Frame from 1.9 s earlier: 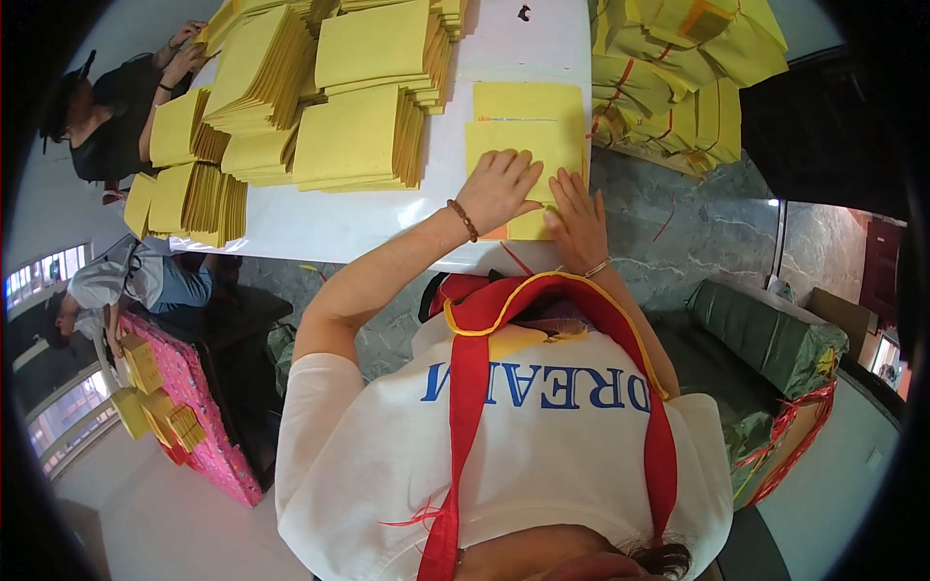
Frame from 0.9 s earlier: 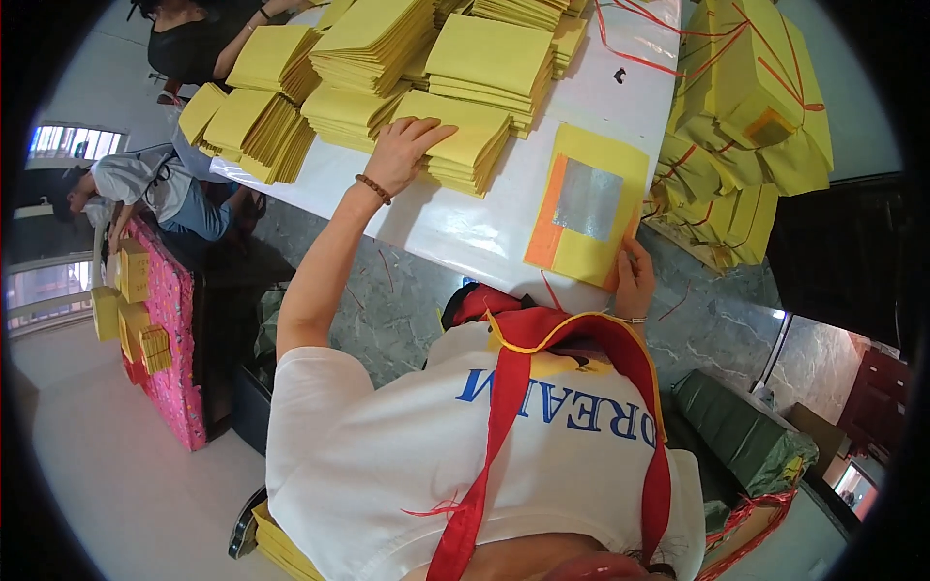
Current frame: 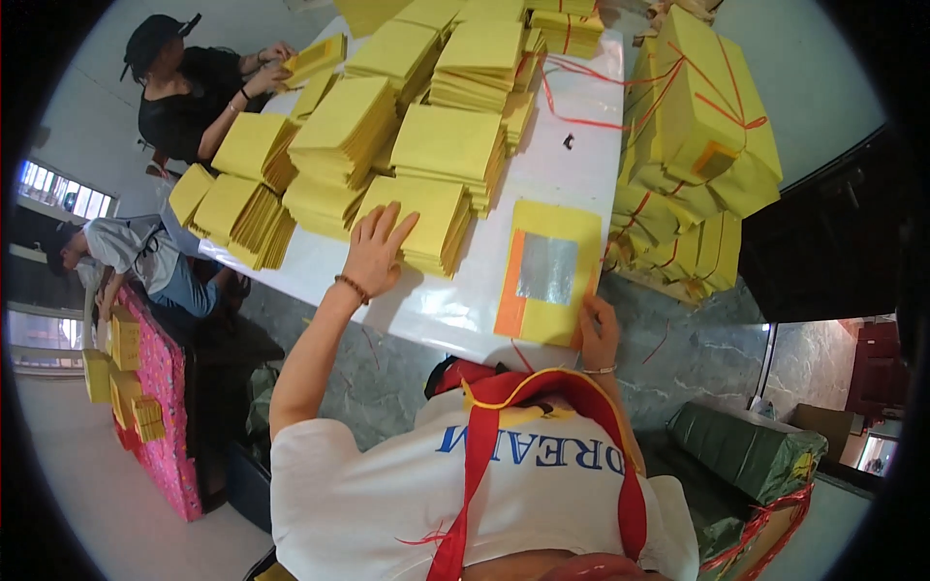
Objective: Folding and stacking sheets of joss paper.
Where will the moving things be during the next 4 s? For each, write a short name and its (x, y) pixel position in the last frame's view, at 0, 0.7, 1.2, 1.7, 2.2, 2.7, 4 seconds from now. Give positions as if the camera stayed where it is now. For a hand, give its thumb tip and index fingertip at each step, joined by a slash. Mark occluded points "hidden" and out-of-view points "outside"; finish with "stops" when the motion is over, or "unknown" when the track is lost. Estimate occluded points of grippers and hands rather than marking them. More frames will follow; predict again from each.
left hand: (391, 264)/(414, 215) (510, 289)/(503, 257) (527, 337)/(539, 306) (526, 326)/(527, 315) (528, 306)/(525, 305) (529, 298)/(527, 301) (532, 301)/(533, 297)
right hand: (584, 315)/(587, 300) (584, 309)/(597, 286) (586, 313)/(595, 294) (603, 319)/(589, 309) (608, 314)/(586, 307) (609, 312)/(587, 303) (578, 319)/(583, 305)

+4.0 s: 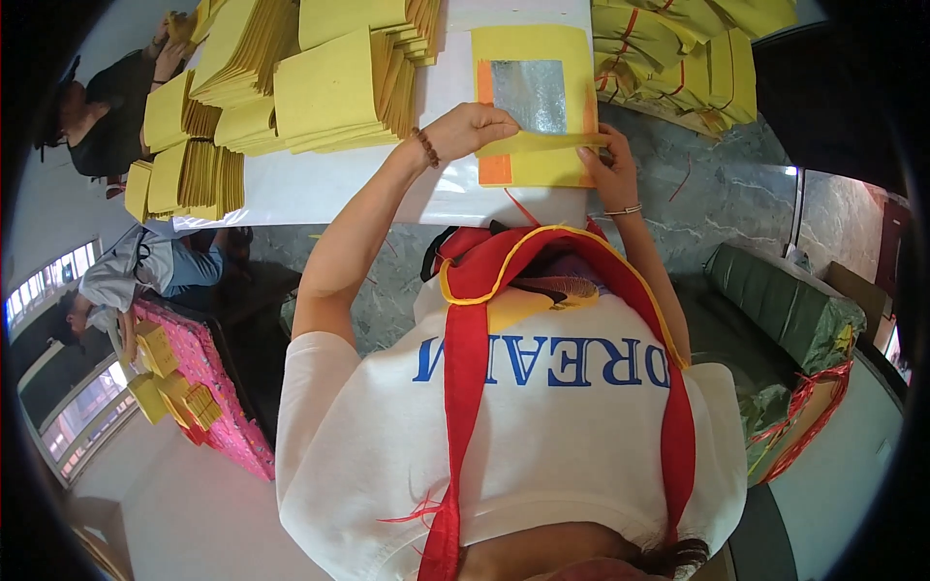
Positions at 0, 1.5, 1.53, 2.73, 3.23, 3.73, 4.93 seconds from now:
yellow joss paper with silver foil: (535, 107) (531, 108) (533, 108) (530, 111) (530, 106) (530, 116) (291, 189)
left hand: (514, 139)/(517, 135) (485, 107)/(475, 125) (484, 108)/(475, 127) (551, 124)/(553, 87) (545, 149)/(545, 107) (545, 137)/(552, 108) (312, 217)/(299, 189)
right hand: (579, 152)/(583, 135) (570, 133)/(581, 107) (567, 135)/(575, 110) (576, 128)/(588, 107) (541, 176)/(550, 132) (602, 126)/(601, 100) (615, 114)/(612, 93)

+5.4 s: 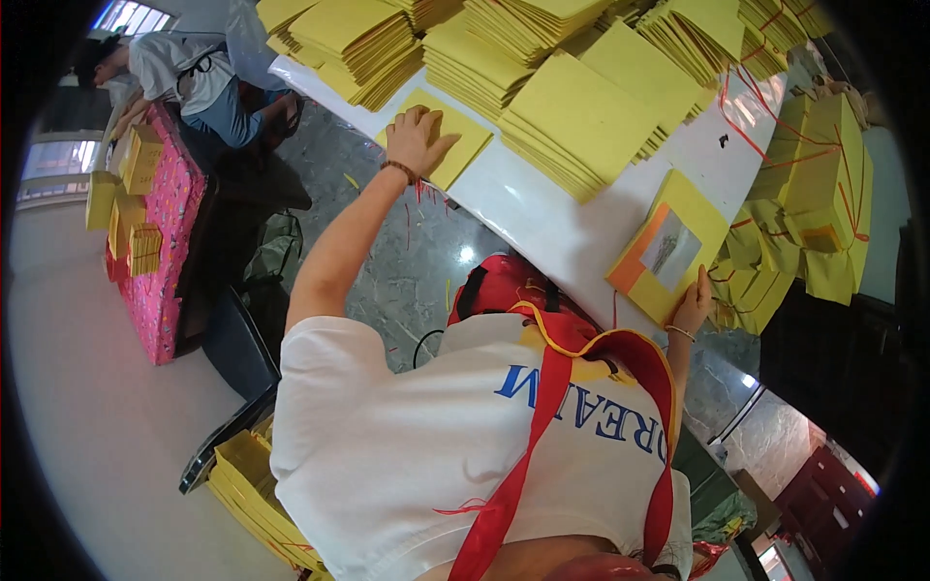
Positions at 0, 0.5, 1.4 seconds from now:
yellow joss paper with silver foil: (436, 139) (428, 138) (467, 144)
left hand: (454, 138)/(439, 112) (435, 120)/(425, 101) (630, 268)/(632, 259)
right hand: (693, 283)/(698, 267) (686, 280)/(693, 262) (688, 295)/(666, 276)

